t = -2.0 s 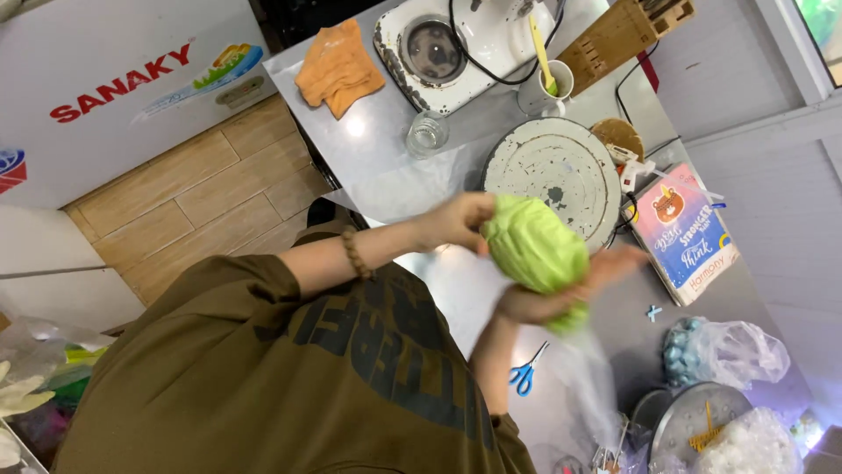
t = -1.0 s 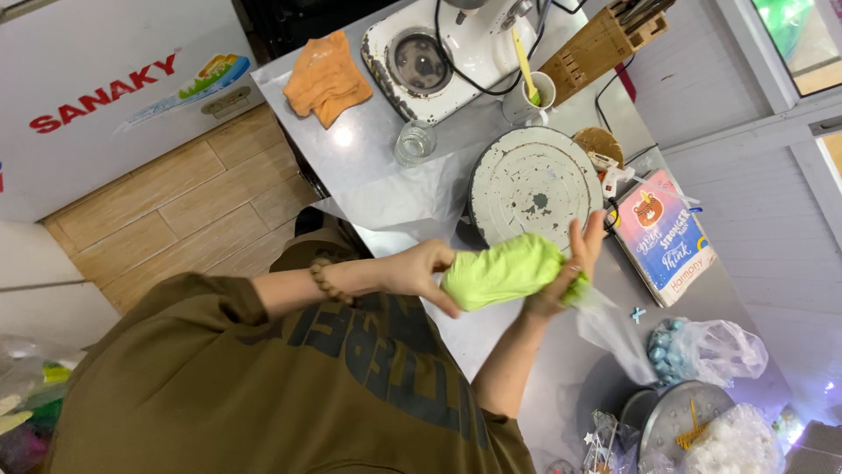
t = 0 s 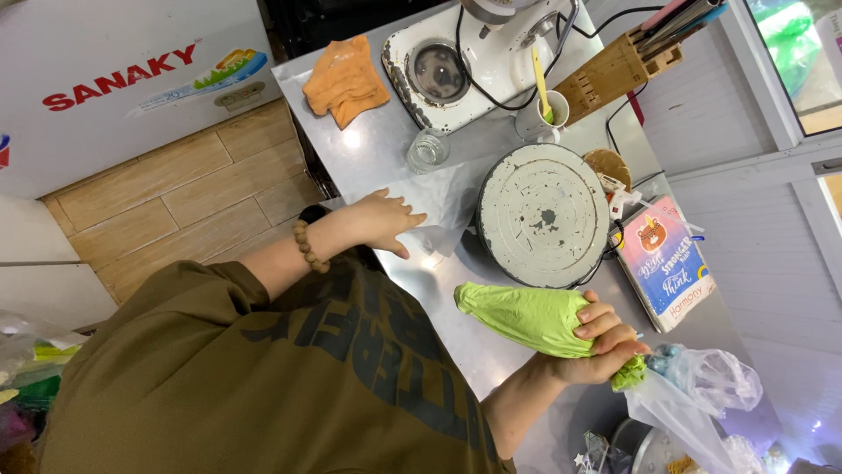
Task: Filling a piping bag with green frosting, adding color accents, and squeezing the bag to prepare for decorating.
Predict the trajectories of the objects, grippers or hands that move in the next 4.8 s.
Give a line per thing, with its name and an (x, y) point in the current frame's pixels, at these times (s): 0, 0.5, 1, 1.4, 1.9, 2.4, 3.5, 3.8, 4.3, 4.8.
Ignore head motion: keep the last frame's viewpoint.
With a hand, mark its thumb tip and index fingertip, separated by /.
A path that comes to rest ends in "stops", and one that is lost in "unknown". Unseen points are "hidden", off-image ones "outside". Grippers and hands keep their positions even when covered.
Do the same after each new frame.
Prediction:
piping bag of green frosting: (542, 320) (520, 257) (510, 269) (530, 253) (552, 267) (539, 270) (526, 283) (531, 290) (529, 281) (539, 280)
left hand: (403, 261)/(425, 216) (494, 295)/(523, 236) (482, 300)/(515, 225) (491, 259)/(516, 220) (483, 244)/(489, 220) (484, 218)/(478, 213) (513, 268)/(535, 272) (509, 287)/(516, 283) (504, 327)/(532, 298) (510, 333)/(533, 299)
right hand: (646, 351)/(599, 343) (607, 265)/(568, 248) (603, 266)/(560, 282) (597, 258)/(572, 244) (638, 300)/(593, 304) (627, 309)/(580, 312) (562, 313)/(555, 278) (582, 313)/(573, 280) (572, 296)/(578, 256) (561, 273)/(585, 243)

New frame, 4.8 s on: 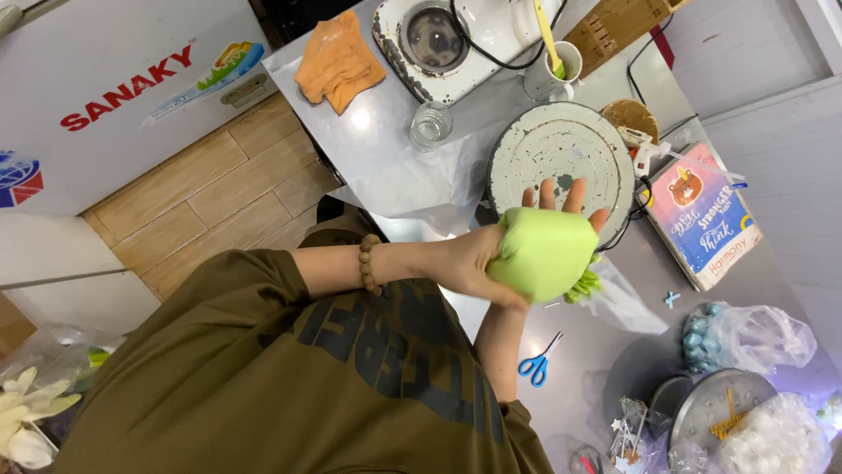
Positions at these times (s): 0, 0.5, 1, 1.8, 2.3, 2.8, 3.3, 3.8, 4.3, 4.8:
piping bag of green frosting: (543, 253) (538, 266) (546, 271) (523, 251) (511, 233) (545, 233) (502, 254) (509, 222) (482, 211) (538, 224)
left hand: (514, 312)/(538, 273) (508, 313)/(538, 270) (509, 311)/(526, 290) (497, 292)/(515, 261) (513, 261)/(531, 228) (465, 184)/(467, 183) (457, 270)/(507, 193) (487, 234)/(509, 167) (485, 113)/(496, 112) (513, 165)/(504, 129)
right hand: (567, 243)/(592, 208) (559, 244)/(570, 201) (590, 255)/(606, 229) (579, 248)/(595, 199) (542, 253)/(555, 202) (615, 248)/(611, 204) (587, 229)/(560, 255) (542, 221)/(534, 190) (499, 236)/(505, 223) (568, 235)/(567, 228)

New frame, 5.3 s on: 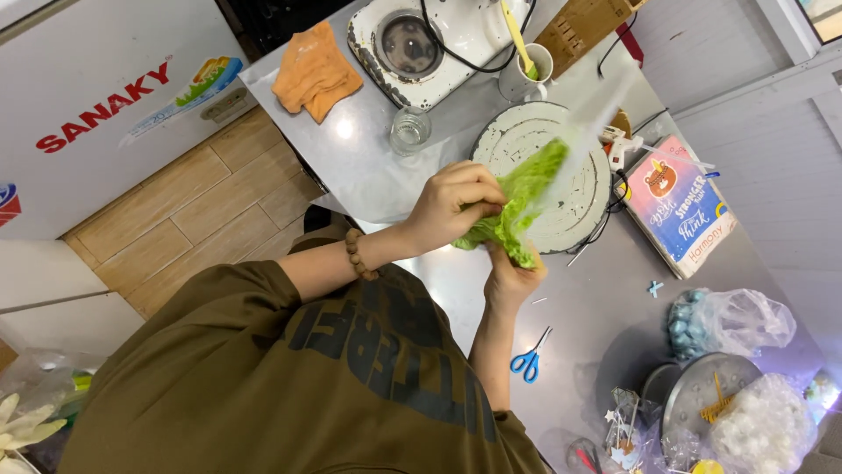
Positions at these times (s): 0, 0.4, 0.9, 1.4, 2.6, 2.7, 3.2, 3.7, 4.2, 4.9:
piping bag of green frosting: (510, 211) (511, 213) (497, 235) (484, 298) outside outside outside outside outside outside
left hand: (498, 208)/(500, 201) (463, 172)/(468, 156) (462, 268)/(470, 202) (443, 292)/(466, 274) outside outside outside outside outside outside
right hand: (494, 247)/(508, 231) (548, 251)/(562, 226) (580, 324)/(602, 264) (618, 355)/(616, 349) outside outside outside outside outside outside

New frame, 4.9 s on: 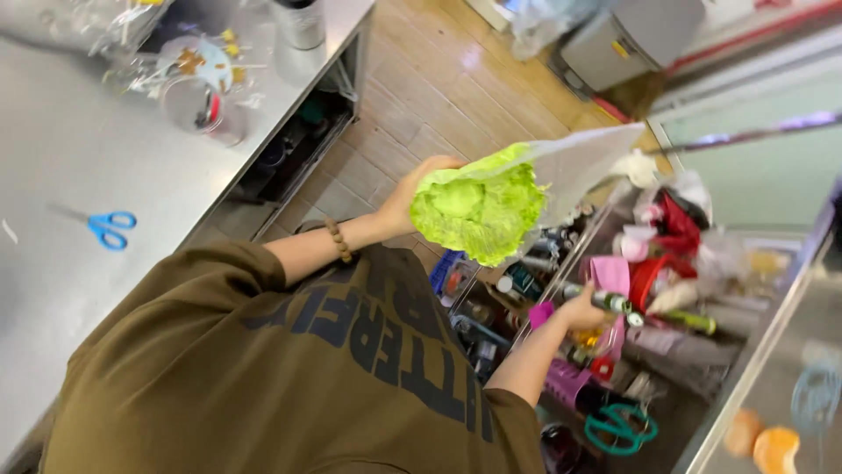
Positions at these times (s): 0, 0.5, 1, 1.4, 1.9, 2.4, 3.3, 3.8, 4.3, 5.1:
piping bag of green frosting: (480, 207) (498, 197) (516, 200) (519, 215) (527, 226) (530, 234) (509, 244) (510, 242) (511, 251) (509, 212)
food coloring squeeze bottle: (601, 302) (663, 289) (589, 234) (589, 247) (618, 256) (633, 276) (594, 267) (631, 294) (618, 299) (623, 344)
left hand: (457, 205)/(460, 161) (469, 212)/(473, 167) (482, 220)/(492, 170) (489, 227)/(501, 181) (494, 236)/(510, 193) (492, 245)/(511, 200) (478, 252)/(496, 210) (474, 250)/(492, 212) (477, 258)/(500, 218) (466, 233)/(489, 188)
right hand: (591, 276)/(622, 303) (631, 274)/(694, 286) (575, 253)/(588, 201) (579, 256)/(598, 230) (607, 256)/(634, 235) (609, 274)/(658, 253) (579, 284)/(607, 251) (605, 302)/(658, 295) (591, 290)/(594, 267) (613, 327)/(645, 347)

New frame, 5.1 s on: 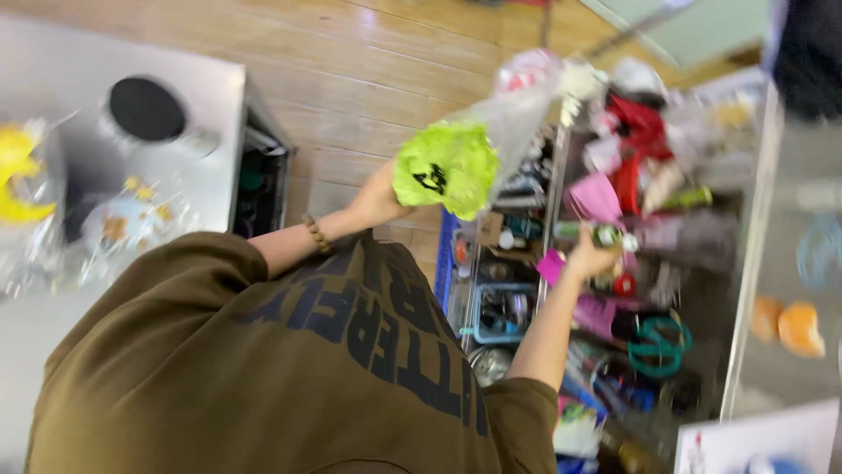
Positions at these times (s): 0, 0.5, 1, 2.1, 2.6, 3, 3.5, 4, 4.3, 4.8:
piping bag of green frosting: (447, 169) (403, 194) (455, 197) (503, 444) (479, 456) (472, 402) (462, 375) (450, 369) (455, 382) (472, 435)
food coloring squeeze bottle: (596, 237) (565, 260) (596, 162) hidden hidden hidden hidden hidden hidden hidden
piping bag of yellow frosting: hidden hidden hidden hidden hidden outside (387, 465) outside outside outside
left hand: (418, 205)/(420, 155) (375, 221)/(379, 174) (434, 207)/(448, 173) (491, 425)/(521, 429) (464, 449)/(483, 449) (456, 400)/(473, 398) (446, 380)/(458, 380) (437, 373)/(450, 373) (443, 383)/(455, 383) (465, 417)/(483, 420)
right hand: (583, 224)/(617, 229) (566, 251)/(588, 272) (424, 282)/(434, 275) (323, 438)/(322, 437) outside outside outside outside outside outside

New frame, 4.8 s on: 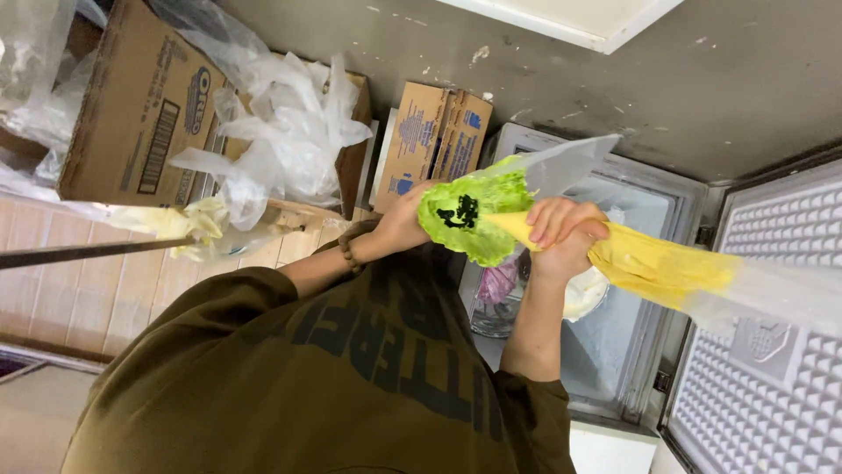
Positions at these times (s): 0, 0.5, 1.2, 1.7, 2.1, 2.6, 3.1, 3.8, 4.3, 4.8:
piping bag of green frosting: (475, 211) (474, 207) (444, 168) (480, 185) (465, 192) (486, 210) (474, 209) (472, 202) (422, 152) (440, 183)
piping bag of yellow frosting: (618, 252) (628, 253) (621, 254) (595, 244) (648, 290) (639, 269) (605, 265) (608, 263) (604, 242) (595, 260)
left hand: (448, 225)/(450, 192) (449, 226)/(448, 188) (419, 258)/(448, 213) (432, 268)/(469, 229) (427, 255)/(456, 213) (451, 214)/(463, 176) (441, 211)/(451, 174) (440, 211)/(448, 175) (407, 196)/(405, 156) (410, 204)/(409, 165)
right hand: (612, 237)/(564, 239) (635, 247)/(596, 242) (629, 249)/(593, 250) (600, 246)/(560, 244) (667, 292)/(622, 285) (656, 270)/(594, 269) (621, 259)/(564, 265) (623, 260)/(570, 259) (590, 234)/(564, 237) (602, 246)/(568, 252)

